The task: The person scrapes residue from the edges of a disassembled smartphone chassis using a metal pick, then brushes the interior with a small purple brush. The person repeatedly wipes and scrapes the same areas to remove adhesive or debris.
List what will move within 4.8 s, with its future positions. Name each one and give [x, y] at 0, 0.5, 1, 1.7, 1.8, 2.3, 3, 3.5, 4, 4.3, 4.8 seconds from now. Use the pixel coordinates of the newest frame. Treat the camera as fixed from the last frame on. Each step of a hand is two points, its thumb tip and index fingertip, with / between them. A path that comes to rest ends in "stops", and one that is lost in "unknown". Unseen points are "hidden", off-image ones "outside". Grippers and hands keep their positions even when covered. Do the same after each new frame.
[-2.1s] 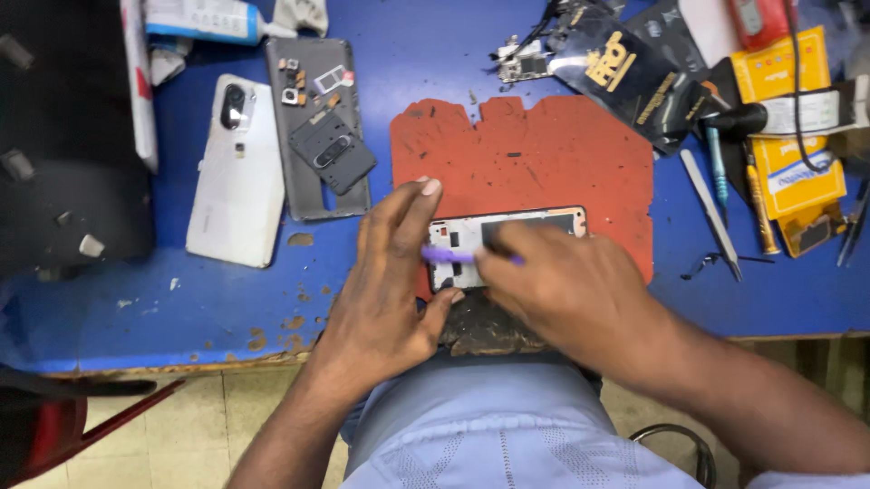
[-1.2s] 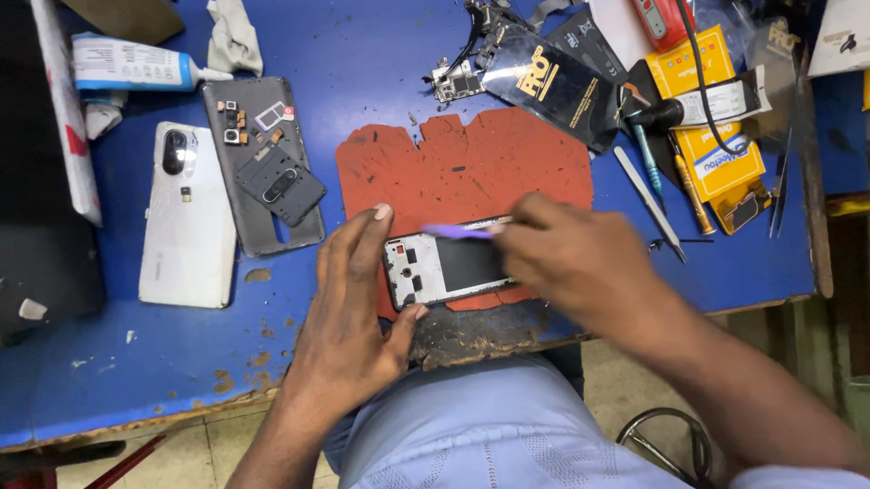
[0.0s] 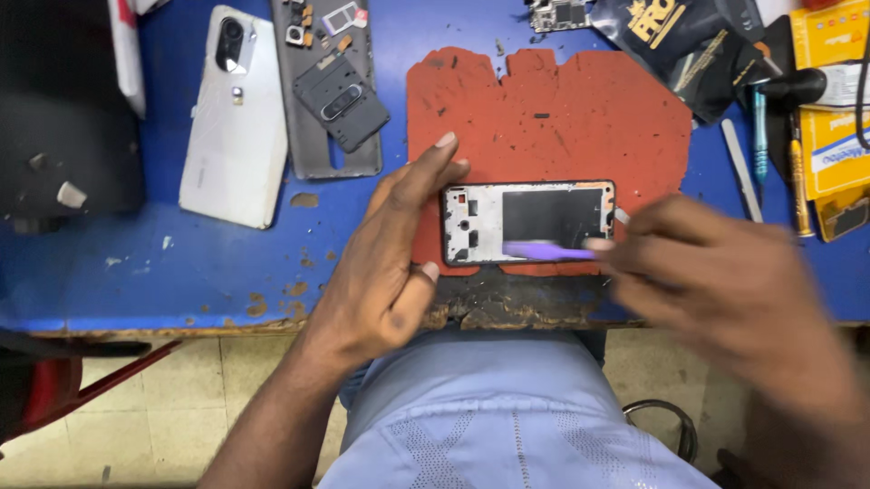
smartphone chassis: [529, 223] [516, 225] [527, 227] [534, 243] stops
small purple brush: [593, 254] [515, 264] [531, 262] [540, 270] [520, 267] [523, 268] [519, 263] [556, 226] [533, 220] [616, 228] [540, 213]
left hand: [426, 283]/[438, 141] [430, 237]/[413, 140] [445, 237]/[429, 132] [467, 290]/[471, 163] [468, 290]/[471, 163] [461, 285]/[468, 159] [462, 283]/[463, 153] [465, 288]/[466, 158] [467, 284]/[451, 153] [462, 287]/[451, 158] [470, 287]/[460, 161]
right hand: [605, 284]/[617, 269] [517, 291]/[518, 270] [528, 291]/[541, 280] [532, 298]/[533, 281] [534, 298]/[535, 282] [523, 298]/[528, 284] [525, 274]/[534, 266] [561, 260]/[568, 243] [541, 252]/[546, 240] [606, 250]/[620, 244] [548, 242]/[553, 228]

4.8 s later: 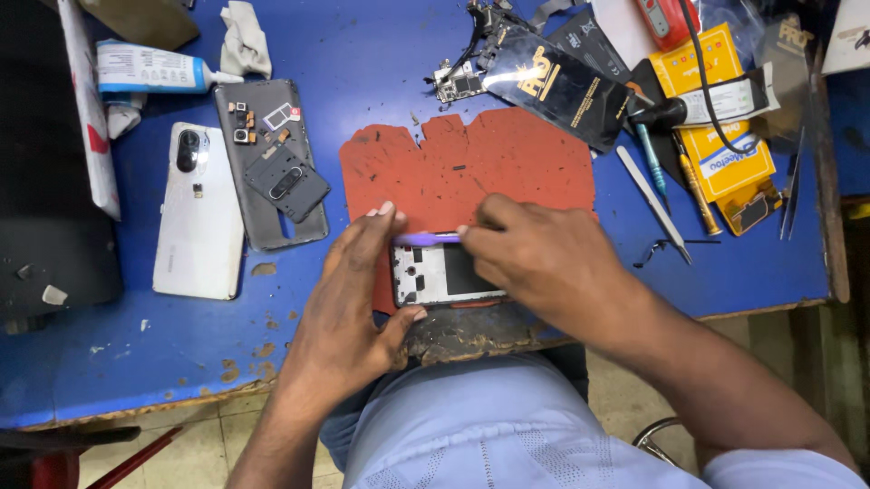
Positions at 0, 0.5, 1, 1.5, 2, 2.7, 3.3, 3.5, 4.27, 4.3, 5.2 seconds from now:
small purple brush: [473, 239] [480, 241] [606, 234] [609, 300] [628, 289] [611, 287] [612, 284] [535, 253] [463, 231] [462, 230] [585, 225]
right hand: [485, 263]/[487, 249] [500, 263]/[501, 254] [611, 259]/[620, 240] [606, 316]/[607, 292] [626, 315]/[628, 292] [603, 313]/[606, 291] [602, 302]/[607, 279] [538, 280]/[537, 263] [480, 253]/[482, 242] [478, 253]/[479, 243] [576, 247]/[578, 228]

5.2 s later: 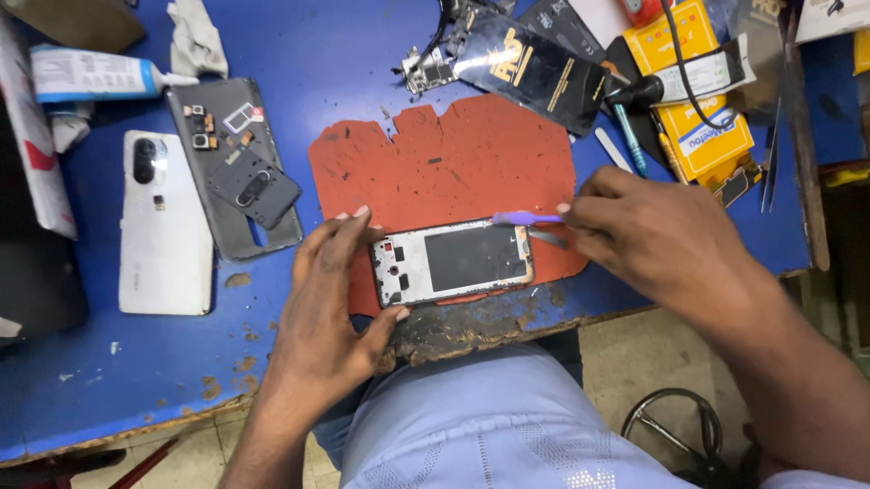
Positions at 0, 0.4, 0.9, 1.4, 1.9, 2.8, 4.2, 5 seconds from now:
smartphone chassis: [453, 261] [449, 259] [448, 258] [448, 259] [485, 227] [563, 281] [466, 278] [497, 276]
small purple brush: [572, 220] [588, 285] [551, 281] [628, 221] [613, 222] stops
left hand: [404, 313]/[359, 209] [402, 313]/[363, 214] [408, 314]/[363, 212] [414, 317]/[377, 219] [471, 317]/[397, 260] [511, 233]/[521, 297] [432, 287]/[394, 286] [395, 305]/[436, 271]
right hand: [563, 243]/[565, 223] [577, 311]/[576, 282] [557, 311]/[552, 290] [633, 232]/[640, 214] [552, 282]/[541, 213] [563, 317]/[563, 218] [511, 278]/[520, 259] [532, 270]/[541, 250]

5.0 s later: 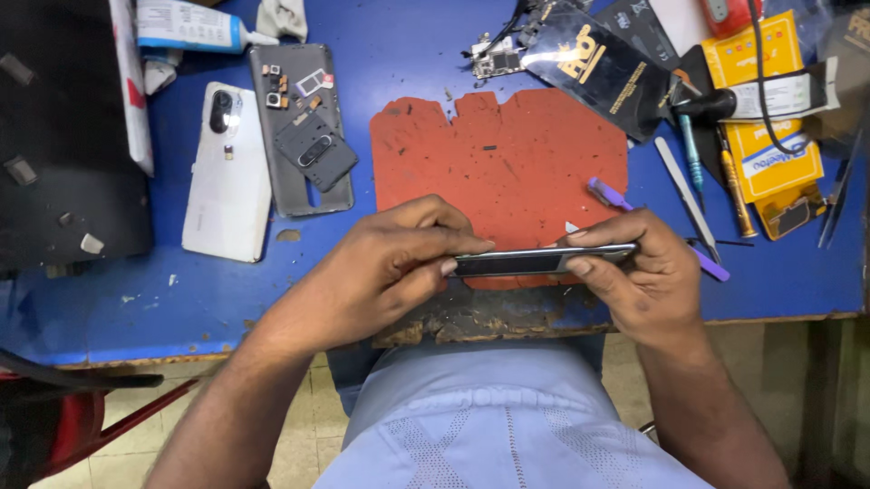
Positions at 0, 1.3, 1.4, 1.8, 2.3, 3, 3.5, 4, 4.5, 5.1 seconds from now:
smartphone chassis: [541, 259] [518, 264] [515, 267] [507, 280] [515, 266] [528, 254] [552, 199] [529, 217] [503, 235] [437, 279]
left hand: [440, 271]/[485, 244] [505, 279]/[502, 264] [504, 281]/[498, 266] [553, 311]/[477, 274] [476, 275]/[506, 251] [462, 252]/[427, 241] [425, 217]/[436, 175] [432, 229]/[445, 198] [401, 248]/[414, 160] [445, 235]/[458, 183]
right hand: [574, 262]/[587, 243] [546, 278]/[555, 250] [540, 279]/[547, 258] [527, 296]/[539, 275] [545, 280]/[550, 266] [555, 264]/[567, 249] [599, 223]/[599, 188] [575, 245]/[591, 192] [552, 270]/[565, 224] [635, 219]/[636, 199]

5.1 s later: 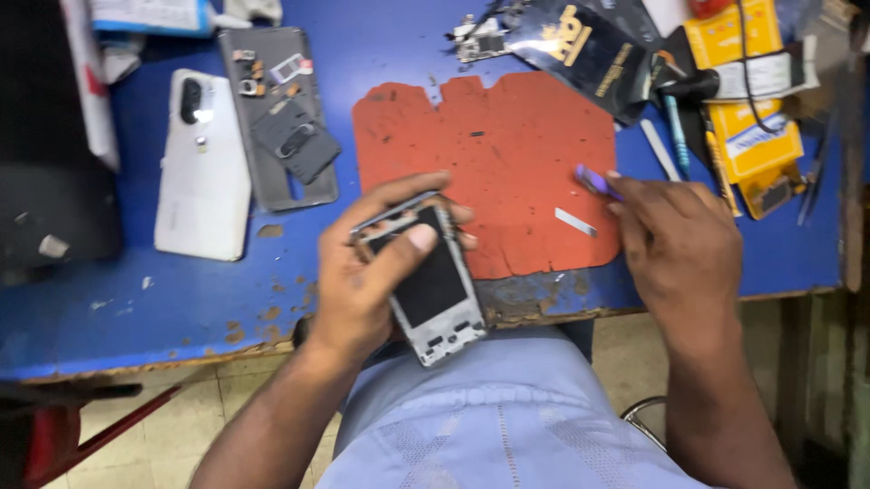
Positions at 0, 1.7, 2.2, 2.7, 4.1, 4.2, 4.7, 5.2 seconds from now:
smartphone chassis: [420, 278] [419, 290] [420, 285] [408, 271] [427, 213] [425, 205] stops
small purple brush: [639, 212] hidden hidden hidden [575, 233] [569, 225] [591, 235] [583, 239]
left hand: [426, 232]/[436, 177] [424, 236]/[441, 189] [424, 235]/[441, 188] [408, 222]/[415, 170] [395, 192]/[371, 139] [394, 189]/[371, 137] [390, 186]/[366, 137] [390, 185]/[363, 136]

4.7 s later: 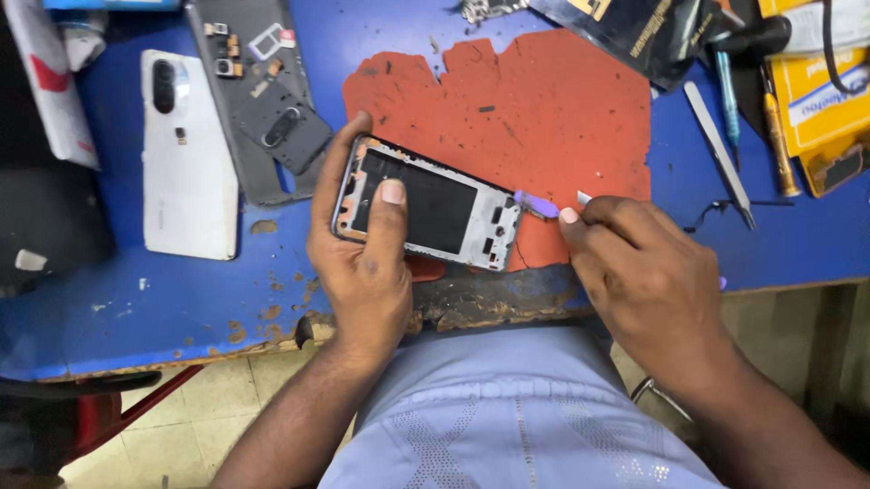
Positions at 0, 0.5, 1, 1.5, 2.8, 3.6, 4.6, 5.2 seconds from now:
smartphone chassis: [427, 204] [422, 203] [424, 207] [424, 206] [419, 205] [425, 210] [409, 229] [393, 253]
small purple brush: [617, 239] [609, 244] [591, 240] [593, 289] [566, 292] [606, 268] [482, 292] [441, 243]
left hand: [387, 188]/[360, 131] [386, 188]/[355, 131] [387, 188]/[358, 136] [386, 190]/[356, 137] [380, 193]/[353, 142] [385, 190]/[355, 138] [286, 272]/[328, 144] [247, 311]/[308, 137]
right hand: [565, 239]/[558, 223] [558, 247]/[557, 232] [555, 242]/[553, 225] [553, 287]/[552, 271] [516, 305]/[505, 279] [552, 276]/[559, 268] [451, 307]/[434, 280] [407, 265]/[386, 239]

